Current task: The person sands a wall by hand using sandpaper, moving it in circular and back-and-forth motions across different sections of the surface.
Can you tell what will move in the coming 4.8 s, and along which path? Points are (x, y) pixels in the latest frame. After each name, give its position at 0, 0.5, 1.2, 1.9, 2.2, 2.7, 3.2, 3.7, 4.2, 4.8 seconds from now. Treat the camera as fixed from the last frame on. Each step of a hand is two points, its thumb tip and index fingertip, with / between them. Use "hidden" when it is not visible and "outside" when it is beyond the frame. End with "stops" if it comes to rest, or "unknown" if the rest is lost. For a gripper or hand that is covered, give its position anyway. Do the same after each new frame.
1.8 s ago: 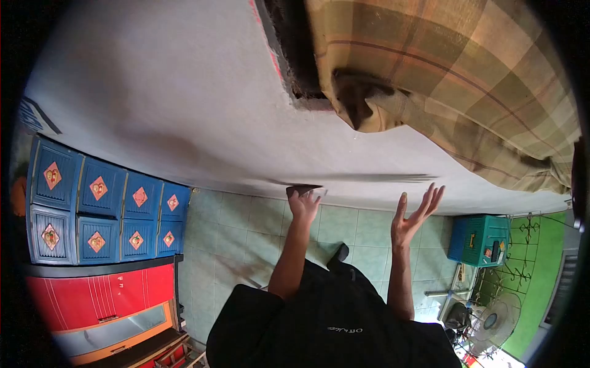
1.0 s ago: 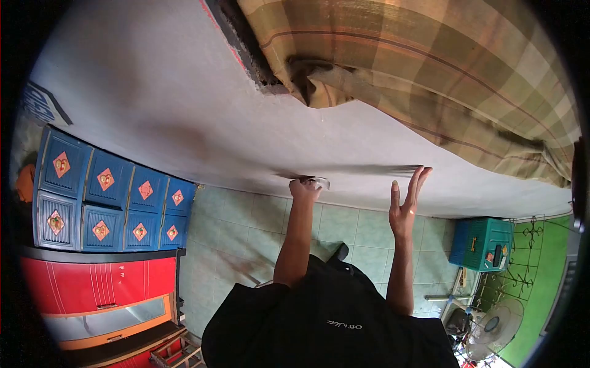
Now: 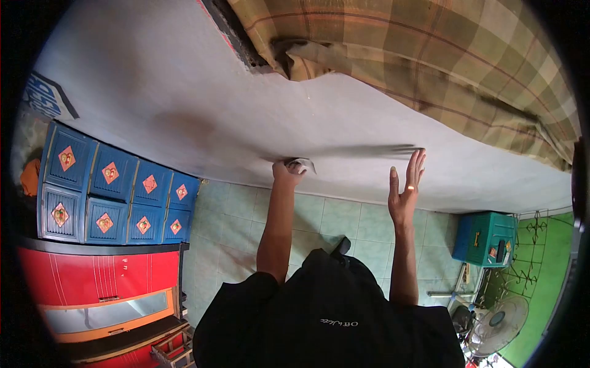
sheet of sandpaper: (299, 166) (295, 162) (277, 147) (283, 138) (263, 119) (250, 113) (236, 87) (292, 99) (295, 95) (276, 108)
left hand: (281, 157)/(289, 151) (277, 152)/(288, 147) (290, 142)/(283, 133) (303, 149)/(290, 131) (283, 129)/(267, 110) (273, 121)/(258, 104) (267, 99)/(254, 75) (309, 118)/(315, 93) (312, 112)/(319, 88) (293, 121)/(297, 100)
right hand: (394, 168)/(416, 149) (393, 169)/(416, 147) (387, 127)/(398, 104) (387, 124)/(398, 96) (386, 126)/(398, 95) (388, 123)/(397, 96) (389, 121)/(395, 95) stops

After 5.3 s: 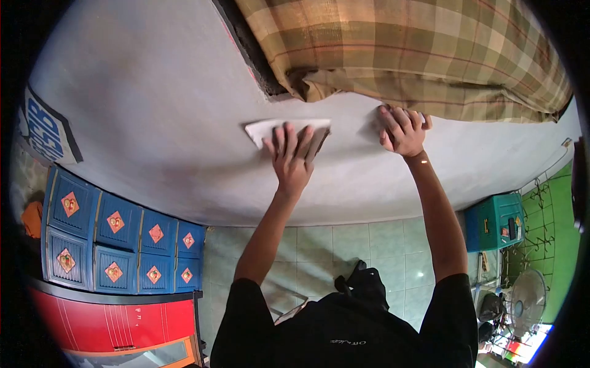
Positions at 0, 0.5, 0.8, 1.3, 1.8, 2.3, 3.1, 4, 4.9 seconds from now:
sheet of sandpaper: (289, 135) (315, 131) (319, 133) (319, 147) (330, 127) (332, 130) (357, 114) (351, 111) (352, 112)
left hand: (306, 145)/(309, 126) (319, 139)/(330, 119) (326, 144)/(332, 123) (335, 153)/(325, 133) (341, 141)/(340, 116) (346, 145)/(344, 119) (378, 127)/(369, 105) (377, 123)/(364, 102) (379, 121)/(361, 98)
right hand: (383, 125)/(381, 107) (383, 126)/(380, 107) (385, 125)/(379, 106) (385, 125)/(380, 106) (396, 135)/(399, 120) (421, 89)/(421, 70) (420, 101)/(416, 83) (420, 95)/(417, 81) (418, 95)/(415, 81)

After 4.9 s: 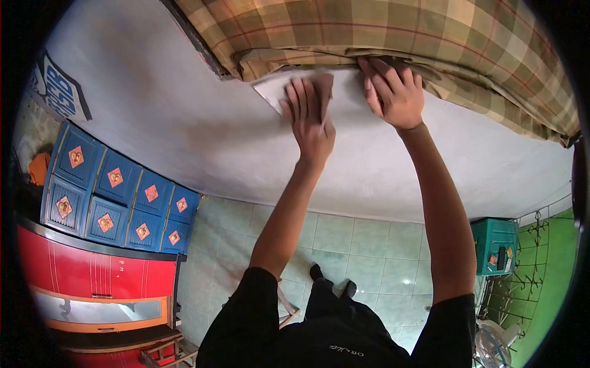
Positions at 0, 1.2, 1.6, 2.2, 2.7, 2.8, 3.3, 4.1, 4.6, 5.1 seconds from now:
sheet of sandpaper: (296, 92) (304, 121) (287, 93) (303, 128) (305, 135) (316, 156) (310, 153) (300, 114) (313, 126) (312, 111)
left hand: (324, 103)/(308, 80) (331, 130)/(314, 109) (327, 105)/(294, 86) (341, 134)/(307, 116) (336, 138)/(307, 124) (344, 162)/(317, 146) (339, 155)/(309, 143) (328, 123)/(312, 105) (341, 138)/(331, 120) (348, 122)/(329, 101)

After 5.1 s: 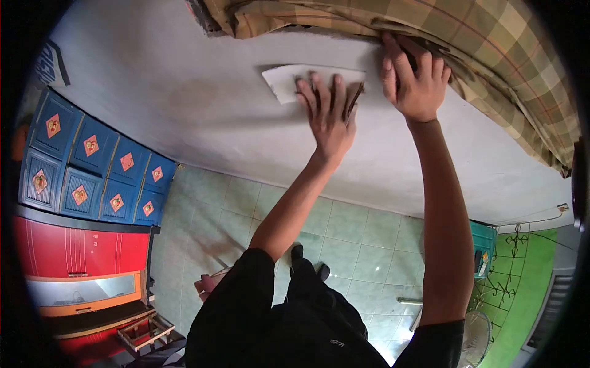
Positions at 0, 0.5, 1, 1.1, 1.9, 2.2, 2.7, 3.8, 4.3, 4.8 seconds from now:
sheet of sandpaper: (313, 85) (306, 94) (298, 140) (314, 140) (274, 162) (272, 148) (267, 152) (266, 165) (268, 164) (261, 159)
left hand: (353, 103)/(335, 76) (343, 111)/(317, 86) (281, 130)/(289, 128) (294, 135)/(306, 132) (258, 153)/(267, 143) (258, 144)/(265, 143) (255, 148)/(264, 143) (254, 154)/(266, 151) (258, 155)/(265, 151) (251, 149)/(258, 148)
right hand: (387, 54)/(385, 34) (387, 55)/(386, 36) (392, 58)/(386, 36) (394, 59)/(389, 36) (399, 62)/(402, 39) (396, 63)/(402, 41) (401, 64)/(409, 41) (309, 118)/(314, 105) (305, 120)/(308, 103) (304, 122)/(305, 101)

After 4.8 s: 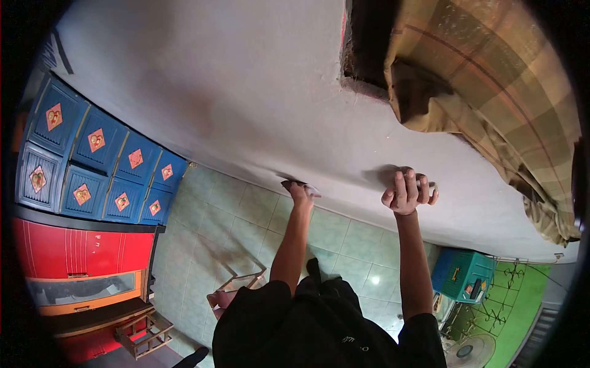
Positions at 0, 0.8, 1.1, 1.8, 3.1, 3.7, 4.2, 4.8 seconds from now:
sheet of sandpaper: (301, 188) (301, 142) (318, 163) (312, 119) (252, 103) (248, 135) (258, 153) (269, 154)
left hand: (292, 177)/(297, 173) (338, 164)/(323, 136) (340, 178)/(331, 155) (346, 143)/(327, 106) (296, 124)/(279, 90) (272, 141)/(252, 114) (280, 151)/(265, 133) (281, 155)/(259, 141)

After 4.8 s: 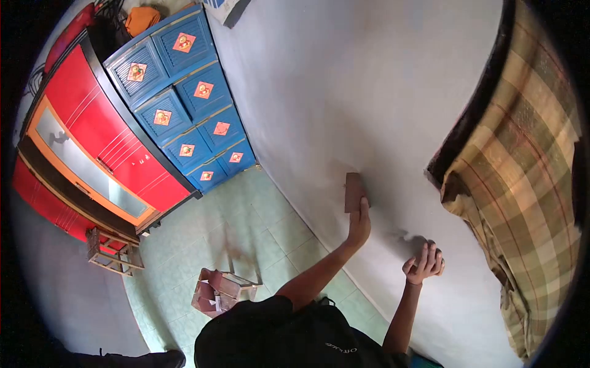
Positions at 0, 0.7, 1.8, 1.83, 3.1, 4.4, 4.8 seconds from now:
sheet of sandpaper: (355, 192) (324, 131) (330, 147) (330, 135) (305, 35) outside outside
left hand: (363, 196)/(353, 180) (337, 149)/(336, 130) (331, 162)/(335, 147) (332, 151)/(336, 135) (315, 51)/(315, 33) outside outside
right hand: (413, 256)/(427, 243) (380, 219)/(395, 206) (363, 186)/(397, 189) (363, 186)/(397, 189) unknown

